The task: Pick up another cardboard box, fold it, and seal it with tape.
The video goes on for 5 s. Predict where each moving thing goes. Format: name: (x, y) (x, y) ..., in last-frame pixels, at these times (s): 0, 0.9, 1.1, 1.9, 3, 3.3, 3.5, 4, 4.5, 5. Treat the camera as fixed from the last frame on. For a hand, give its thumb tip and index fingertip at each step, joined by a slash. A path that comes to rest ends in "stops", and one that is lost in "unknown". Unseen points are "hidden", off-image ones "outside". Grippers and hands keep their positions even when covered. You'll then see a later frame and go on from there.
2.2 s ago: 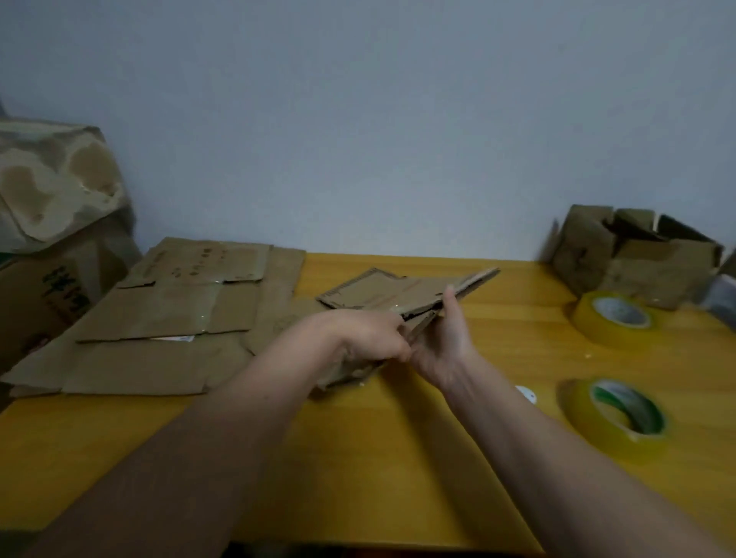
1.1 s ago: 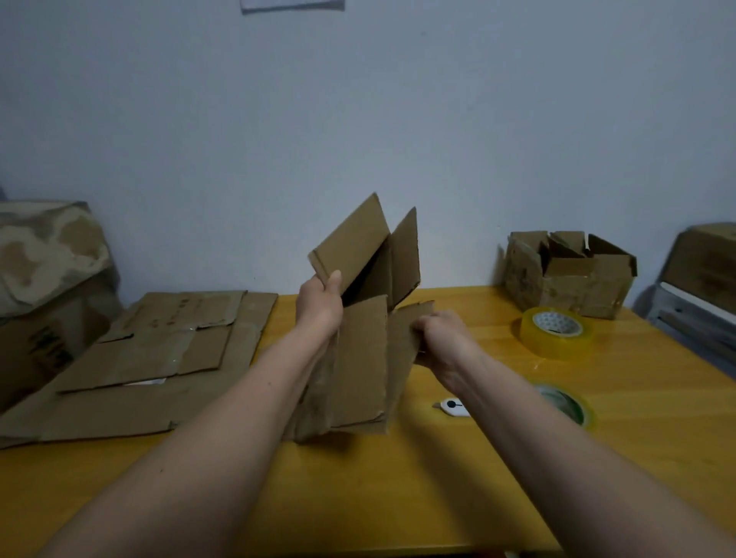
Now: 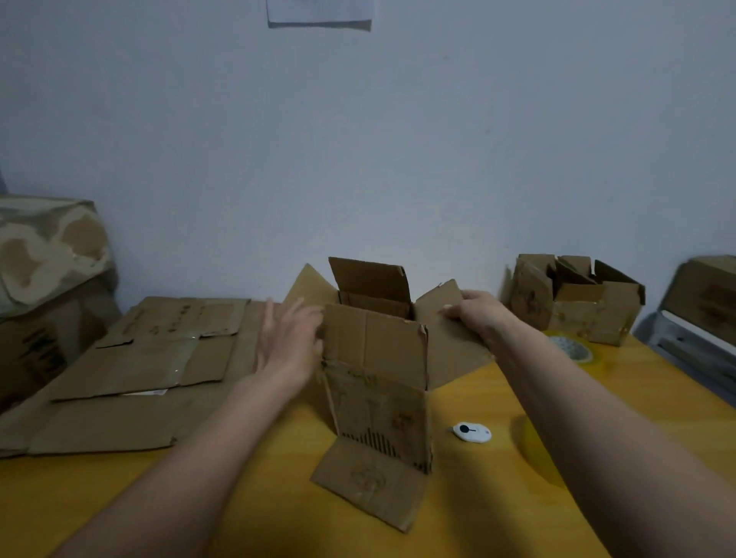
small brown cardboard box with red print: (377, 374) (383, 386) (385, 385) (385, 379) (385, 373) (388, 376) (388, 386) (404, 399) (402, 388) (403, 382)
left hand: (319, 334)/(324, 318) (358, 343)/(331, 359) (358, 339)/(332, 362) (377, 361)/(346, 326) (398, 374)/(367, 316) (395, 369)/(364, 321) (397, 384)/(369, 327) (364, 448)/(408, 344) (487, 423)/(431, 329) (478, 426)/(447, 329)
right hand: (446, 309)/(445, 306) (432, 319)/(434, 324) (407, 344)/(427, 329) (397, 307)/(415, 252) (423, 321)/(435, 289) (444, 316)/(446, 286) (404, 352)/(392, 326) (413, 354)/(420, 355) (447, 331)/(454, 310) (469, 326)/(446, 321)

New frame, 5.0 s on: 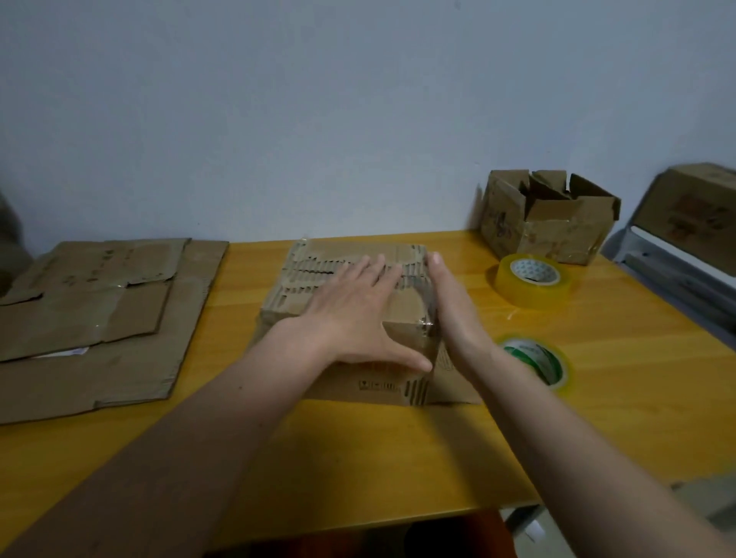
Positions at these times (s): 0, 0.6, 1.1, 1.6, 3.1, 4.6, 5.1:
small brown cardboard box with red print: (351, 322) (343, 322) (333, 319) (333, 323) (326, 328) stops
yellow tape roll with green core: (534, 366) (534, 366) (534, 366) (535, 377) (335, 226) (309, 226) (303, 232)
left hand: (433, 365)/(403, 258) (434, 327)/(399, 257) (425, 315)/(404, 257) (422, 326)/(393, 250) (298, 227)/(299, 235) (218, 265)/(221, 269) (224, 278)/(232, 286)
right hand: (426, 253)/(402, 249) (425, 276)/(405, 262) (413, 289)/(403, 263) (517, 395)/(515, 380) (354, 239)/(390, 203) (357, 231)/(348, 207) (347, 238)/(343, 226)

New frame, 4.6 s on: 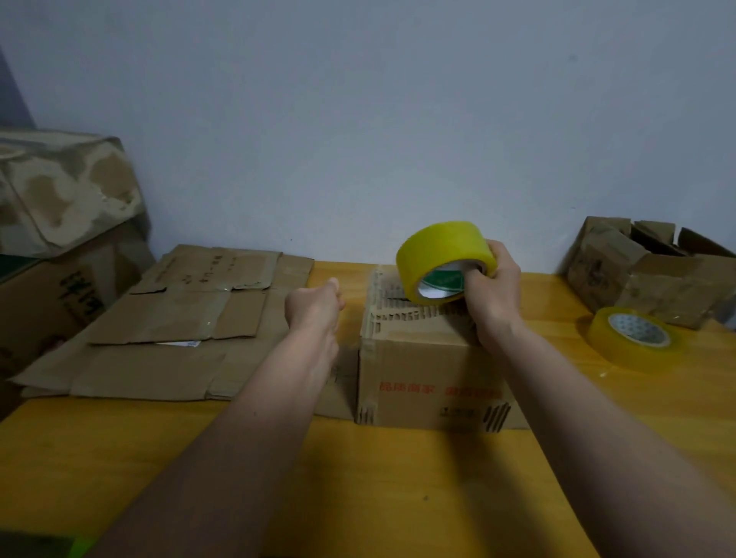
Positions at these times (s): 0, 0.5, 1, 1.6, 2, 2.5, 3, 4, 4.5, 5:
small brown cardboard box with red print: (431, 359) (431, 359) (431, 359) (442, 358) (446, 356) (447, 354) (451, 353) (434, 326) (425, 322) (426, 321)
yellow tape roll with green core: (445, 263) (435, 267) (437, 270) (468, 271) (494, 272) (540, 271) (568, 297) (479, 383) (424, 374) (424, 374)
left hand: (332, 285)/(337, 289) (331, 296)/(339, 306) (359, 319)/(344, 337) (435, 359)/(392, 275) (450, 367)/(404, 272) (466, 367)/(414, 271) (468, 368)/(417, 274) (422, 341)/(455, 292) (397, 321)/(433, 293) (439, 319)/(398, 253)
right hand: (467, 269)/(463, 245) (454, 273)/(452, 262) (455, 276)/(454, 268) (491, 264)/(490, 257) (510, 274)/(512, 263) (571, 259)/(566, 232) (607, 293)/(594, 262) (496, 368)/(489, 376) (444, 312)/(425, 313) (423, 287)/(414, 273)

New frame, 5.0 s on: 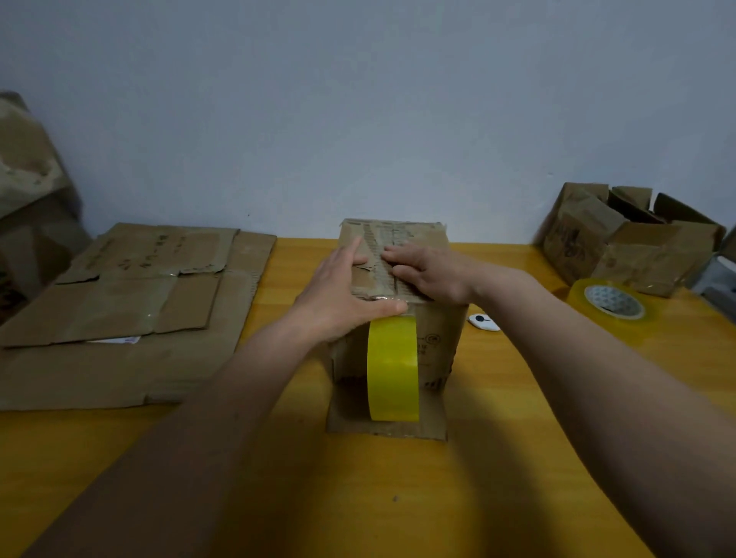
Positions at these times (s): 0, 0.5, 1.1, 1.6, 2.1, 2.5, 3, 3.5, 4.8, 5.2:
yellow tape roll with green core: (393, 368) (393, 368) (393, 368) (386, 397) (385, 392) (386, 392) (387, 392) (386, 392) (387, 399) (391, 409)
small white box cutter: (484, 322) (484, 322) (484, 322) (484, 322) (484, 322) (481, 321) (495, 343) (411, 331) hidden (496, 383)
left hand: (406, 304)/(360, 229) (405, 307)/(365, 231) (363, 287)/(322, 264) (404, 347)/(382, 373) (391, 332)/(371, 316) (393, 329)/(379, 323) (391, 339)/(389, 338) (389, 336)/(391, 338) (382, 335)/(386, 342) (384, 352)/(385, 350)
right hand: (389, 267)/(379, 250) (367, 230)/(380, 219) (391, 299)/(390, 265) (386, 293)/(393, 264) (495, 289)/(485, 277) (486, 332)/(482, 312) (490, 343)/(491, 333) (419, 340)/(418, 337) (405, 296)/(405, 260) (391, 342)/(399, 354)

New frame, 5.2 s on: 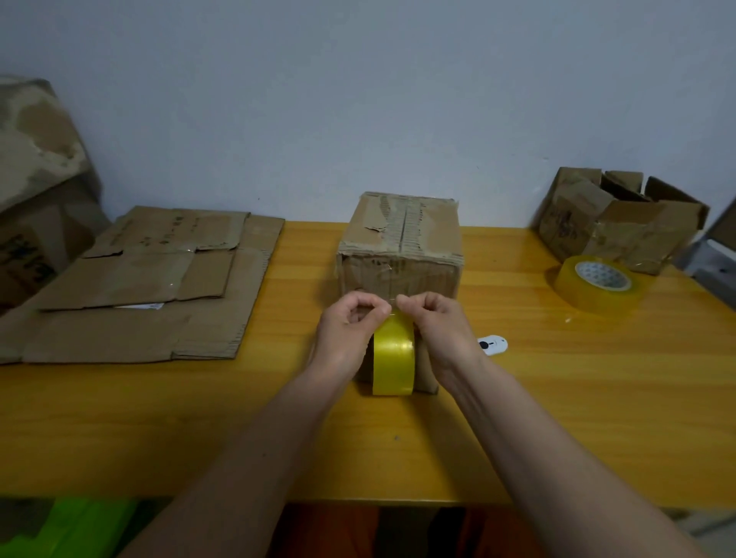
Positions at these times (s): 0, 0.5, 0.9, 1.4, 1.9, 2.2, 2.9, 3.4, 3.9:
small brown cardboard box with red print: (400, 267) (400, 267) (400, 267) (400, 267) (400, 267) (411, 272) (399, 289) stops
yellow tape roll with green core: (393, 354) (401, 359) (418, 363) (551, 383) (612, 388) (545, 395) stops
left hand: (387, 308)/(388, 306) (393, 317)/(394, 298) (415, 311)/(417, 312) (533, 327)/(532, 330) (424, 300)/(414, 306) (379, 283)/(392, 238) (398, 287)/(373, 257) (401, 283)/(397, 265) (407, 280)/(394, 263)
right hand: (394, 299)/(400, 309) (399, 301)/(407, 313) (442, 311)/(434, 290) (537, 321)/(537, 325) (518, 356)/(511, 328) (440, 269)/(448, 233) (418, 300)/(432, 248) (407, 259)/(391, 248) (369, 215)/(375, 204)

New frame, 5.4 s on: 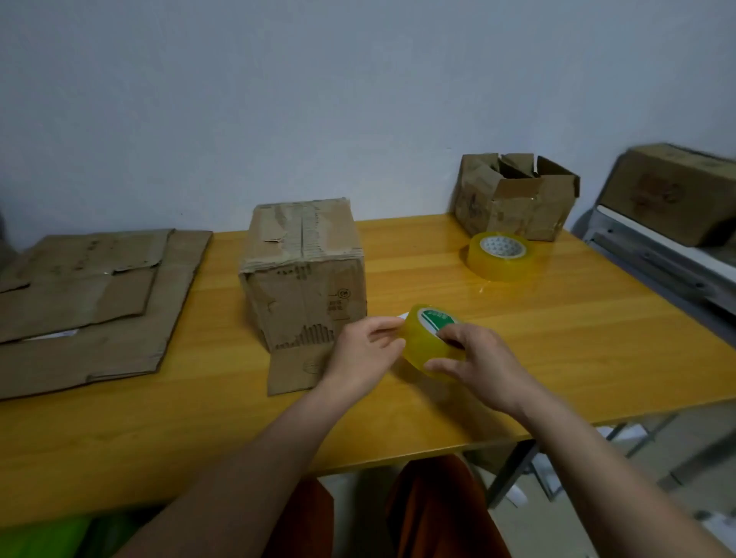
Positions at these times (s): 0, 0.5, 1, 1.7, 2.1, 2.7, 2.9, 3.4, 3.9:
small brown cardboard box with red print: (306, 278) (306, 278) (306, 278) (306, 278) (306, 278) (306, 278) (300, 267) (274, 268) (281, 266)
yellow tape roll with green core: (432, 338) (381, 304) (401, 288) (419, 283) (408, 246) (395, 256) (391, 256) (350, 269) (353, 320)
left hand: (403, 341)/(404, 320) (318, 303)/(325, 306) (295, 296)/(298, 309) (235, 281)/(238, 295) (224, 244)/(224, 257) (242, 260)/(243, 285) (239, 256)/(249, 292) (295, 238)/(300, 237) (322, 238)/(292, 234)
right hand: (420, 363)/(428, 340) (392, 328)/(397, 277) (420, 290)/(422, 257) (448, 290)/(428, 240) (444, 240)/(415, 196) (427, 254)/(405, 215) (423, 258)/(404, 218) (357, 275)/(351, 232) (345, 285)/(344, 285)

